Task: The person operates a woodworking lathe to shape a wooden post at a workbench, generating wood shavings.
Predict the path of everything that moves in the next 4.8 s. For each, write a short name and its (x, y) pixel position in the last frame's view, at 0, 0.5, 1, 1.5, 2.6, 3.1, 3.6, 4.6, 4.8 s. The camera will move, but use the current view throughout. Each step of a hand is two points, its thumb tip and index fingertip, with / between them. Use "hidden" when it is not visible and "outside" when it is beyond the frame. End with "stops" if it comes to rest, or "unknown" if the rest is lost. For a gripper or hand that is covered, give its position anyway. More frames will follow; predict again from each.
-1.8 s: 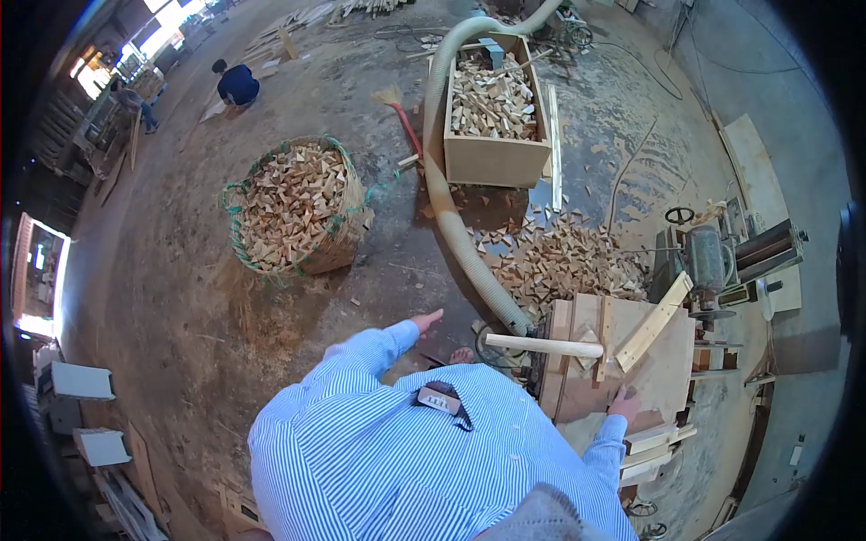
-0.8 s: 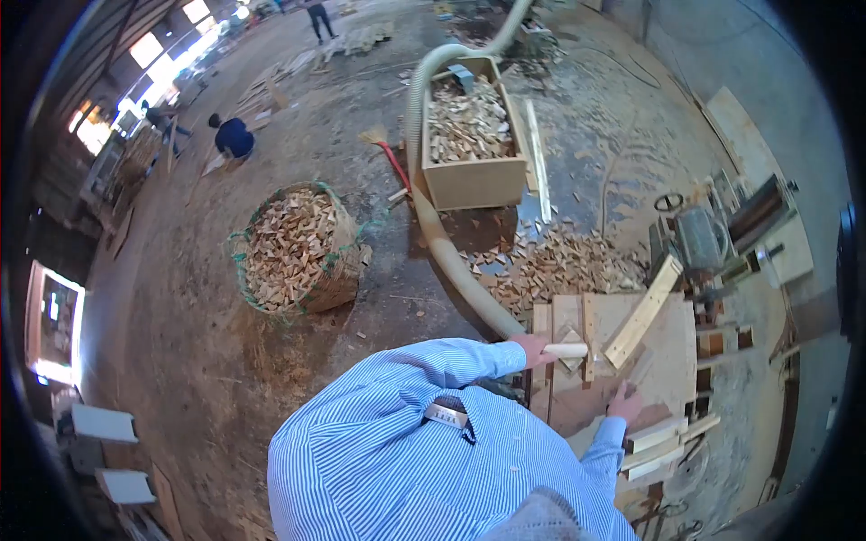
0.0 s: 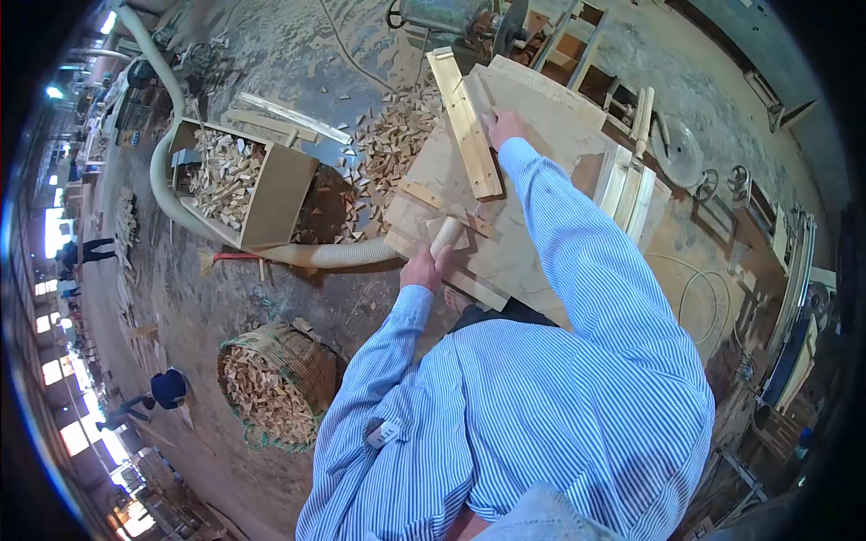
plywood sliding saw jig with round handle and angled fence: (484, 189) (489, 182) (507, 148) (523, 115) (504, 142) (493, 163) (499, 157) (523, 112) (518, 120)
short brownish wood strip: (482, 105) (480, 91) (496, 67) (514, 43) (511, 67) (488, 78) (488, 65) (515, 38) (525, 41)
left hand: (450, 247)/(429, 257) (453, 242)/(432, 252) (473, 207)/(451, 219) (496, 167)/(473, 179) (474, 206)/(452, 215) (462, 225)/(441, 234) (466, 218)/(445, 227) (496, 164)/(473, 175) (489, 176)/(467, 188)
right hand: (482, 116)/(490, 110) (481, 99)/(489, 94) (498, 74)/(507, 71) (516, 50)/(520, 49) (509, 80)/(519, 71) (492, 93)/(503, 89) (492, 79)/(499, 77) (518, 48)/(523, 45) (522, 58)/(532, 54)

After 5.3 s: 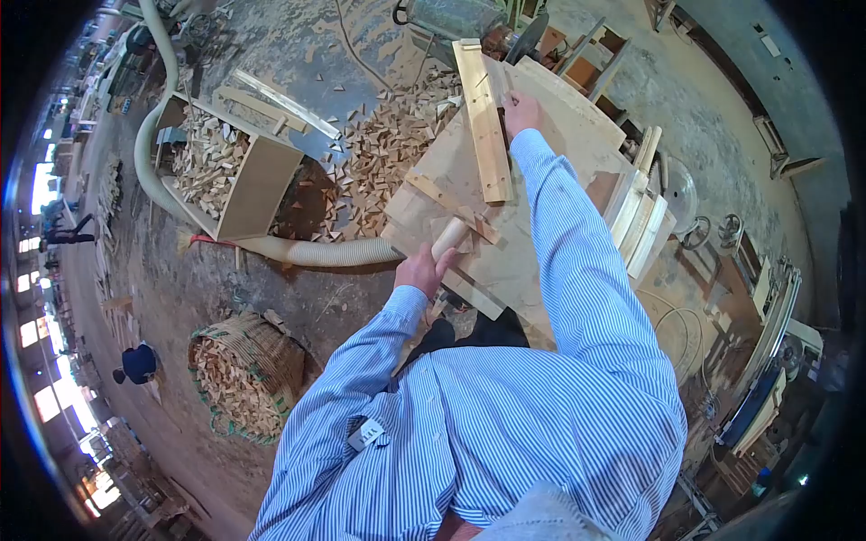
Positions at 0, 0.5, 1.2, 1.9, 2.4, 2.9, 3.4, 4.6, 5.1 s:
plywood sliding saw jig with round handle and angled fence: (495, 187) (505, 176) (530, 148) (498, 188) (500, 185) (527, 152) (527, 150) (458, 229) (466, 239)
short brownish wood strip: (501, 85) (505, 72) (525, 65) (502, 87) (498, 72) (516, 53) (527, 56) hidden hidden
left hand: (453, 253)/(429, 257) (461, 241)/(436, 248) (483, 212)/(457, 218) (452, 252)/(428, 258) (454, 250)/(431, 256) (478, 217)/(452, 226) (481, 214)/(455, 220) (361, 382)/(365, 387) (225, 330)/(233, 319)
right hand: (505, 97)/(508, 97) (508, 82)/(512, 81) (528, 68)/(532, 66) (505, 97)/(511, 100) (501, 77)/(505, 84) (519, 58)/(523, 64) (526, 58)/(527, 62) (360, 330)/(369, 316) (356, 332)/(369, 313)

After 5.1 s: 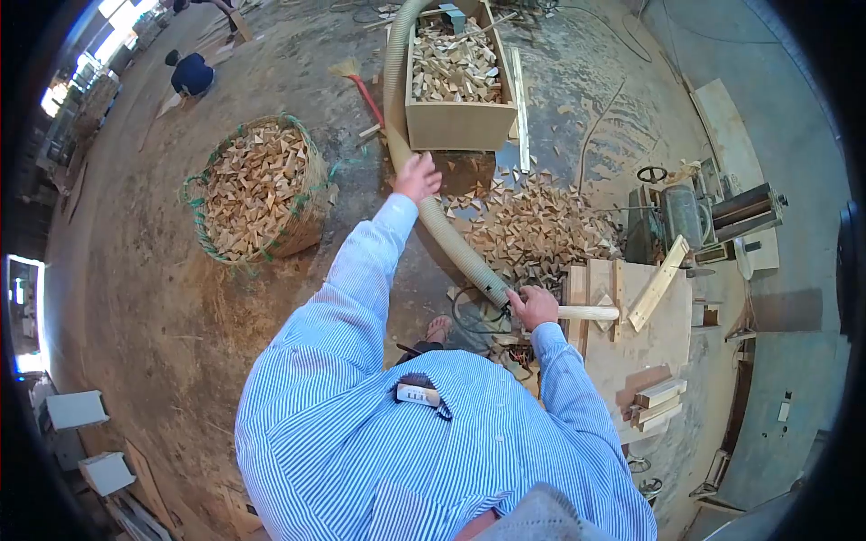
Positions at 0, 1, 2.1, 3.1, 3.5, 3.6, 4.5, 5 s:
left hand: (425, 162)/(428, 166) (383, 412)/(382, 406) (422, 436)/(414, 431) (422, 444)/(416, 439) (418, 442)/(416, 433) (417, 448)/(416, 437) (411, 452)/(406, 448) (407, 338)/(397, 332)

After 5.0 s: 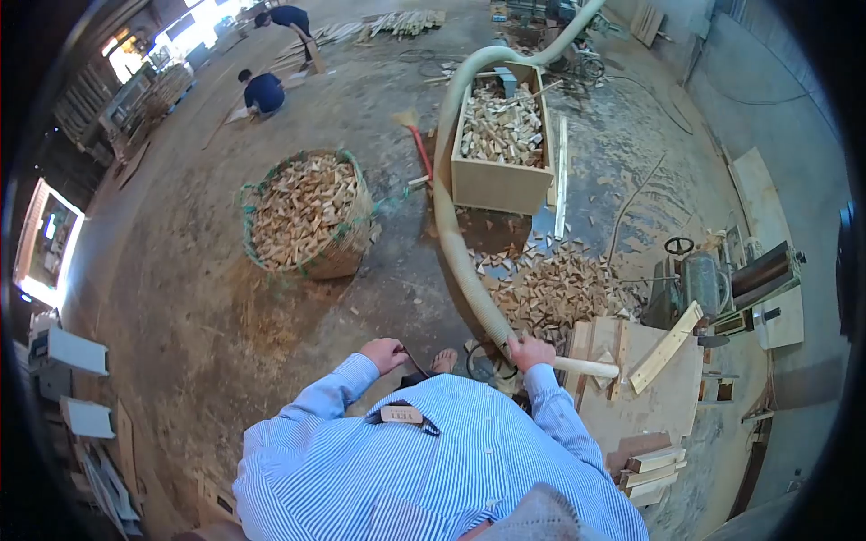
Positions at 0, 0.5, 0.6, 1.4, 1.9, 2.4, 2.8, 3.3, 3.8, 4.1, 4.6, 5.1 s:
left hand: (406, 357)/(399, 351) (453, 357)/(456, 354) (452, 361)/(459, 360) (462, 366)/(467, 367) (467, 363)/(466, 369) (463, 363)/(467, 369) (461, 361)/(459, 364) (466, 364)/(463, 368) (426, 352)/(433, 348) (434, 350)/(438, 345) (458, 357)/(460, 358) (468, 357)/(465, 361)
right hand: (511, 338)/(524, 345) (510, 335)/(522, 342) (511, 336)/(522, 342) (507, 393)/(504, 391) (490, 386)/(483, 379) (486, 375)/(478, 375) (483, 378)/(477, 376) (486, 377)/(480, 374) (484, 371)/(477, 370) (461, 356)/(457, 356) (461, 360)/(457, 352) (471, 362)/(471, 360)

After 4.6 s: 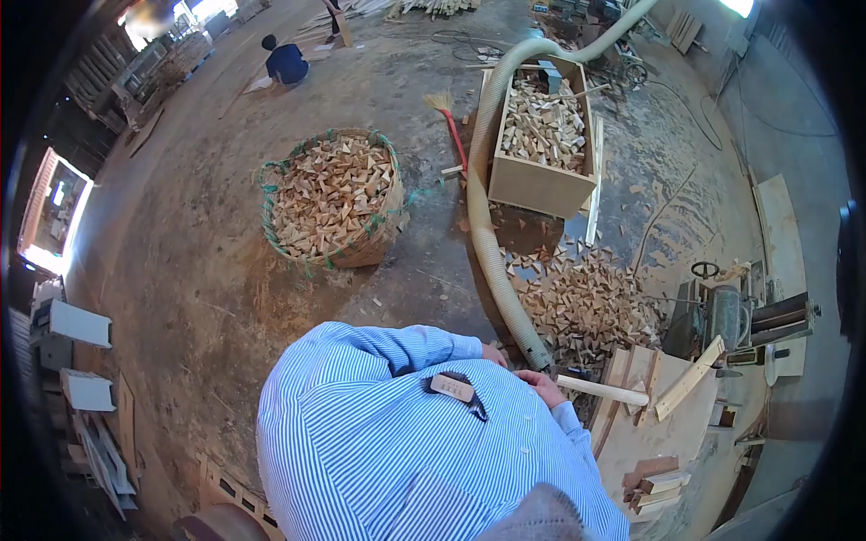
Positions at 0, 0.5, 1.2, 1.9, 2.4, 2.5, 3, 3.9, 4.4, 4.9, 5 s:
short pale wood strip: hidden hidden hidden hidden hidden hidden hidden (675, 486) (675, 485) (701, 464) (715, 447)
left hand: (507, 380)/(505, 378) (519, 383)/(511, 384) (515, 382)/(505, 382) (504, 378)/(500, 376) (490, 370)/(491, 367) (487, 367)/(489, 364) (473, 353)/(469, 346) (576, 391)/(581, 373) (602, 406)/(599, 390) stops
right hand: (515, 388)/(509, 378) (523, 389)/(522, 386) (524, 386)/(529, 386) (524, 386)/(529, 385) (528, 382)/(524, 377) (532, 379)/(526, 374) (545, 382)/(541, 377) (654, 467)/(659, 473) (684, 475)/(687, 486) (716, 467)/(718, 473) (719, 457)/(720, 462)

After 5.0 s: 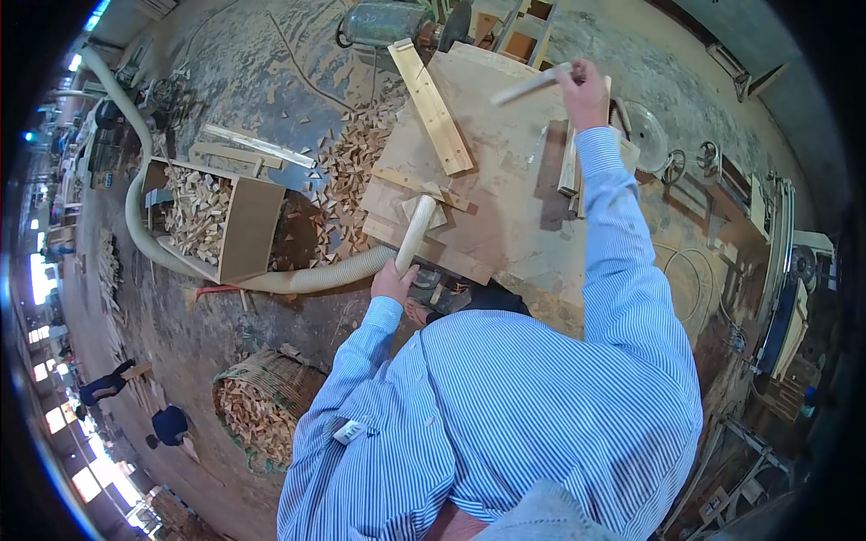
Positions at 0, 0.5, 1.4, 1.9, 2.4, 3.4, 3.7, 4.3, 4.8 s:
plywood sliding saw jig with round handle and angled fence: (457, 158) (453, 168) (461, 152) (470, 128) (461, 138) (450, 178) (453, 169) (471, 129) (465, 143)
short pale wood strip: (530, 85) (457, 106) (442, 70) (459, 50) (449, 64) (427, 84) (429, 74) (453, 46) (464, 54)
left hand: (418, 268)/(399, 268) (422, 252)/(402, 255) (430, 225)/(410, 235) (441, 199)/(421, 207) (432, 215)/(414, 222) (417, 257)/(399, 263) (422, 245)/(403, 253) (441, 199)/(421, 206) (433, 217)/(414, 223)
right hand: (555, 74)/(568, 69) (461, 121)/(473, 113) (449, 80)/(455, 76) (460, 60)/(466, 58) (454, 77)/(458, 70) (440, 101)/(444, 99) (442, 87)/(445, 86) (459, 55)/(461, 54) (465, 71)/(474, 65)

